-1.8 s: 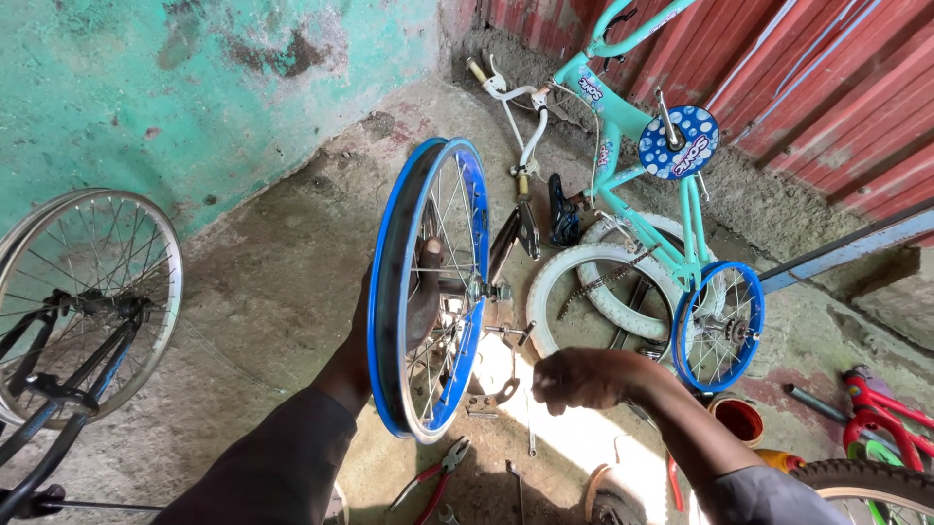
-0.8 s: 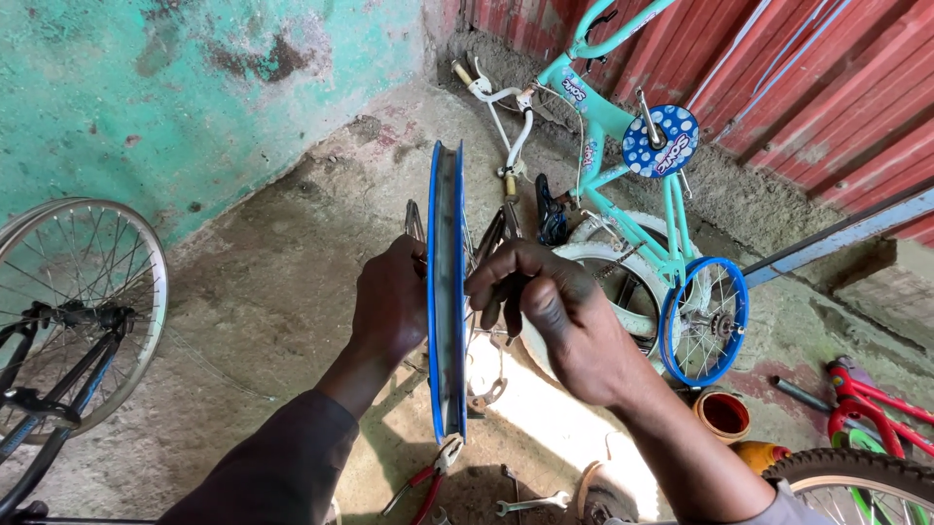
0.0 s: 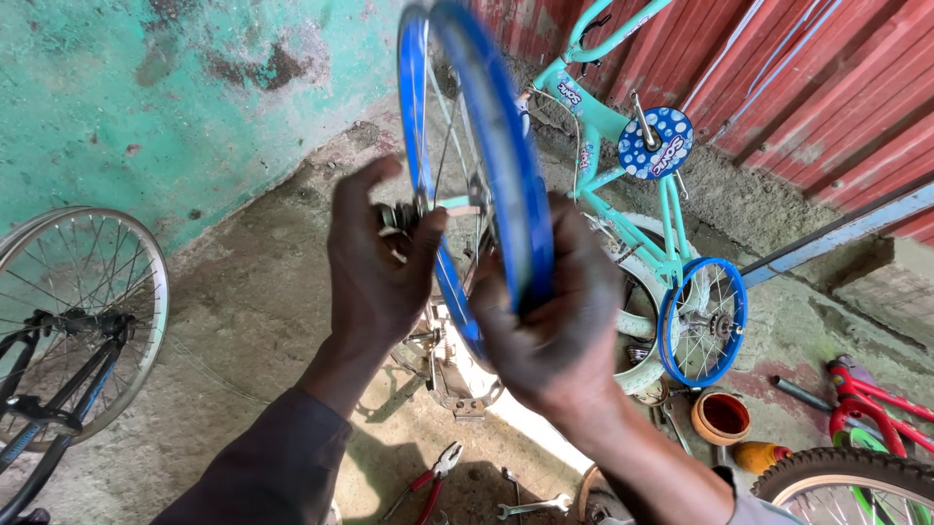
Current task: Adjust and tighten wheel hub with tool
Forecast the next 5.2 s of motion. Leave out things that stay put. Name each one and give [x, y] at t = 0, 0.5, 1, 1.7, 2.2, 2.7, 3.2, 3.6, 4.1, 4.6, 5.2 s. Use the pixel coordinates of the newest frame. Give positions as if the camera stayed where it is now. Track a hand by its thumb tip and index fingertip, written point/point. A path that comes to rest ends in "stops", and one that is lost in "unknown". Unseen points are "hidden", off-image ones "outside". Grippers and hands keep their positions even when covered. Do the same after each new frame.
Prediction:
blue spoked bicycle wheel: [470, 197] [689, 95] [593, 302] [573, 310] [604, 129] [600, 126] [491, 193] [476, 240] [455, 253] [451, 256] [447, 244]
metal wheel truing stand: [455, 338] [455, 338] [444, 310] [444, 314] [447, 320] [448, 323] [397, 337] stops
left hand: [436, 212]/[397, 174] [501, 317]/[492, 293] [439, 378]/[465, 358] [436, 353]/[433, 327] [419, 348]/[430, 333] [430, 339]/[427, 336] [383, 256]/[391, 280] [394, 248]/[405, 240] [410, 274]/[403, 258] [411, 268]/[397, 260] [401, 259]/[398, 249]
right hand: [495, 262]/[514, 254] [743, 122]/[769, 150] [608, 275]/[623, 265] [584, 306]/[613, 301] [639, 144]/[646, 142] [712, 157]/[729, 180] [526, 210]/[546, 215] [502, 261]/[524, 270] [463, 276]/[481, 289] [454, 272]/[470, 283] [444, 254]/[458, 265]

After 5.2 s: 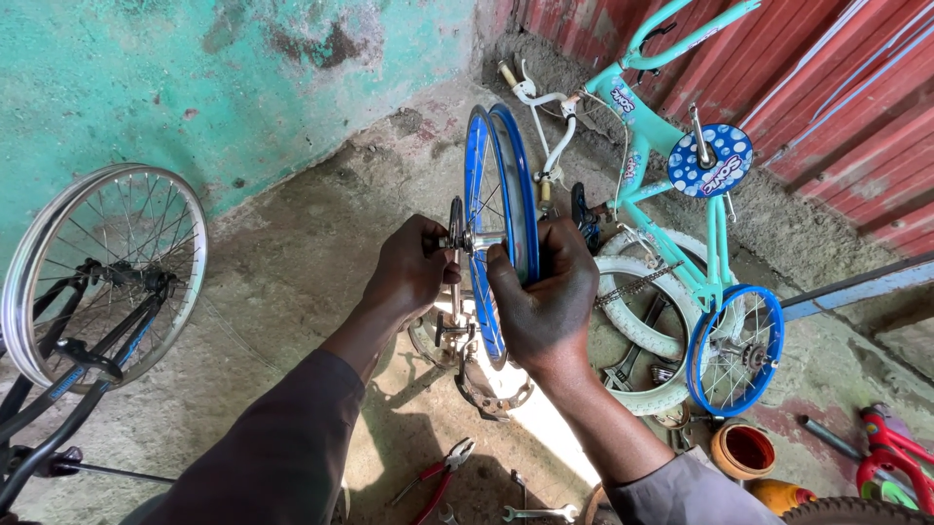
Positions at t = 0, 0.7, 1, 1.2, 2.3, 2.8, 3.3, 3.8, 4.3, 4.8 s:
blue spoked bicycle wheel: [501, 238] [507, 251] [506, 250] [507, 250] [507, 245] [505, 243] [506, 242] [519, 244] [493, 238] [501, 245]
left hand: [446, 248]/[443, 237] [465, 264]/[446, 253] [464, 264]/[457, 259] [466, 262]/[463, 261] [457, 250]/[447, 253] [460, 243]/[456, 252] [461, 240]/[469, 266] [493, 260]/[503, 277] [474, 261]/[481, 276] [508, 279]/[486, 282]
right hand: [504, 247]/[517, 260] [522, 251]/[534, 260] [522, 251]/[533, 259] [524, 250]/[535, 257] [505, 255]/[521, 266] [485, 252]/[509, 261] [501, 239]/[519, 247] [517, 252]/[536, 261] [625, 205]/[609, 221] [581, 294]/[573, 288]

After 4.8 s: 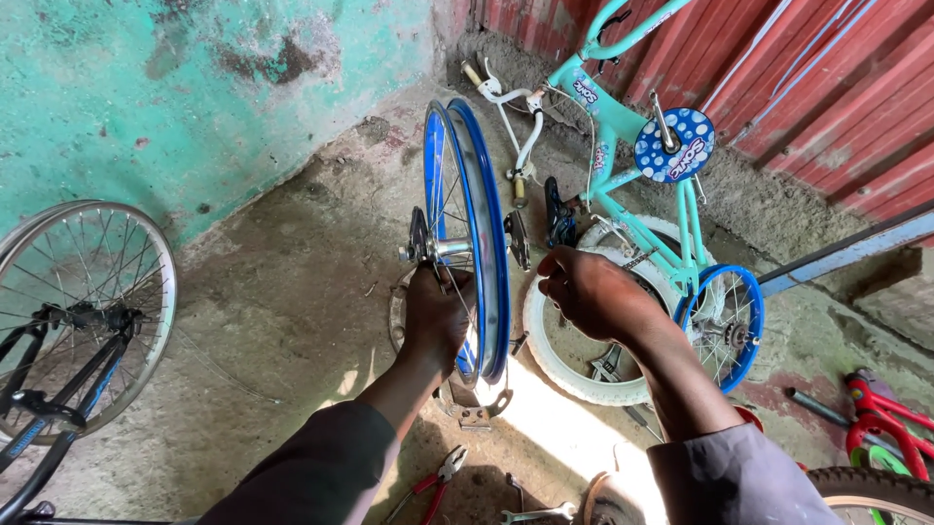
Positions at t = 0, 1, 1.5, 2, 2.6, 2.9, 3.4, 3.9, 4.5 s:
blue spoked bicycle wheel: [466, 245] [479, 250] [449, 241] [447, 241] [488, 265] [477, 272] [464, 261] [459, 261] [472, 277]
left hand: [476, 278]/[454, 283] [479, 288]/[448, 287] [490, 274]/[469, 276] [507, 275]/[481, 280] [500, 294]/[480, 304] [446, 287]/[468, 306] [486, 295]/[470, 300] [478, 292]/[470, 303] [469, 296]/[468, 312]
right hand: [548, 286]/[541, 281] [528, 291]/[529, 265] [545, 288]/[540, 266] [546, 291]/[540, 271] [546, 287]/[540, 270] [540, 298]/[539, 265] [527, 290]/[542, 252] [532, 292]/[536, 254] [509, 302]/[532, 269]

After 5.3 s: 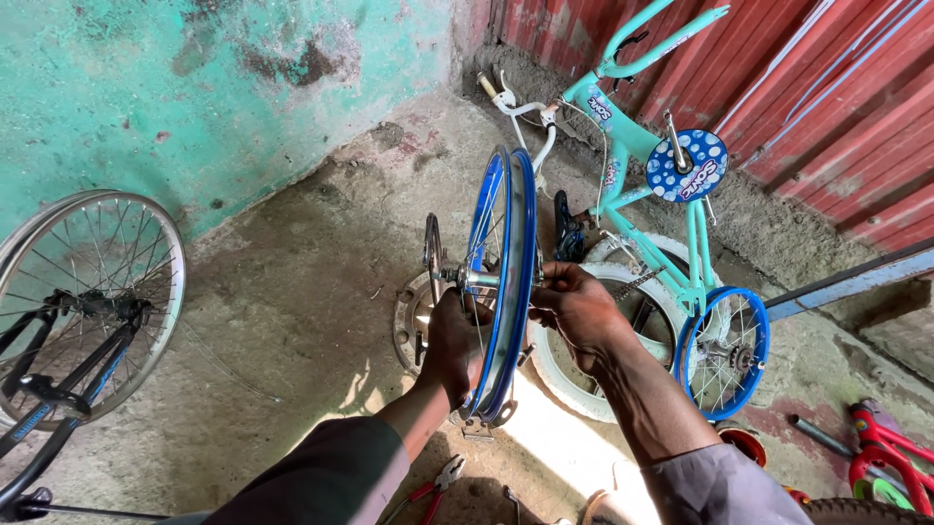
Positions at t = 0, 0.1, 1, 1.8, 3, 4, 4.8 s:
blue spoked bicycle wheel: [498, 281] [500, 281] [508, 275] [492, 281] [509, 274] [509, 262] [518, 259]
left hand: [492, 319]/[477, 314] [489, 317]/[477, 314] [483, 290]/[486, 308] [463, 306]/[464, 314] [493, 297]/[487, 306] [488, 281]/[493, 300] [517, 287]/[501, 295]
right hand: [524, 297]/[538, 274] [524, 296]/[538, 273] [540, 289]/[545, 272] [529, 298]/[536, 295] [541, 290]/[545, 274] [556, 264]/[547, 270] [562, 249]/[548, 282]

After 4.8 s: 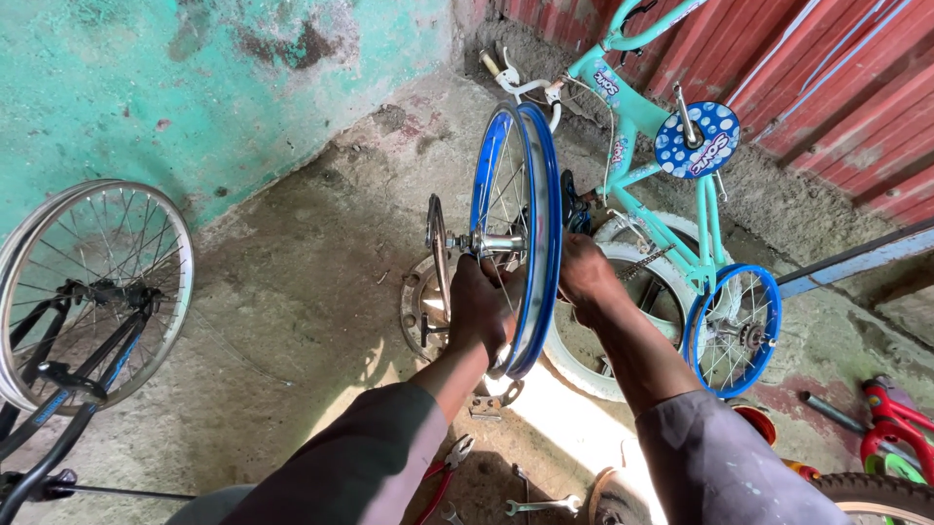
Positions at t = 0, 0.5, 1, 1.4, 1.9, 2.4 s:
blue spoked bicycle wheel: [515, 242] [513, 243] [511, 242] [509, 239] [518, 235] [536, 241]
left hand: [515, 270]/[498, 278] [503, 268]/[497, 277] [501, 268]/[493, 273] [496, 268]/[488, 273] [498, 281]/[475, 275] [498, 255]/[476, 253]
right hand: [560, 231]/[547, 265] [552, 225]/[541, 265] [548, 221]/[545, 264] [550, 234]/[542, 255] [607, 247]/[589, 270] [525, 494]/[527, 482]

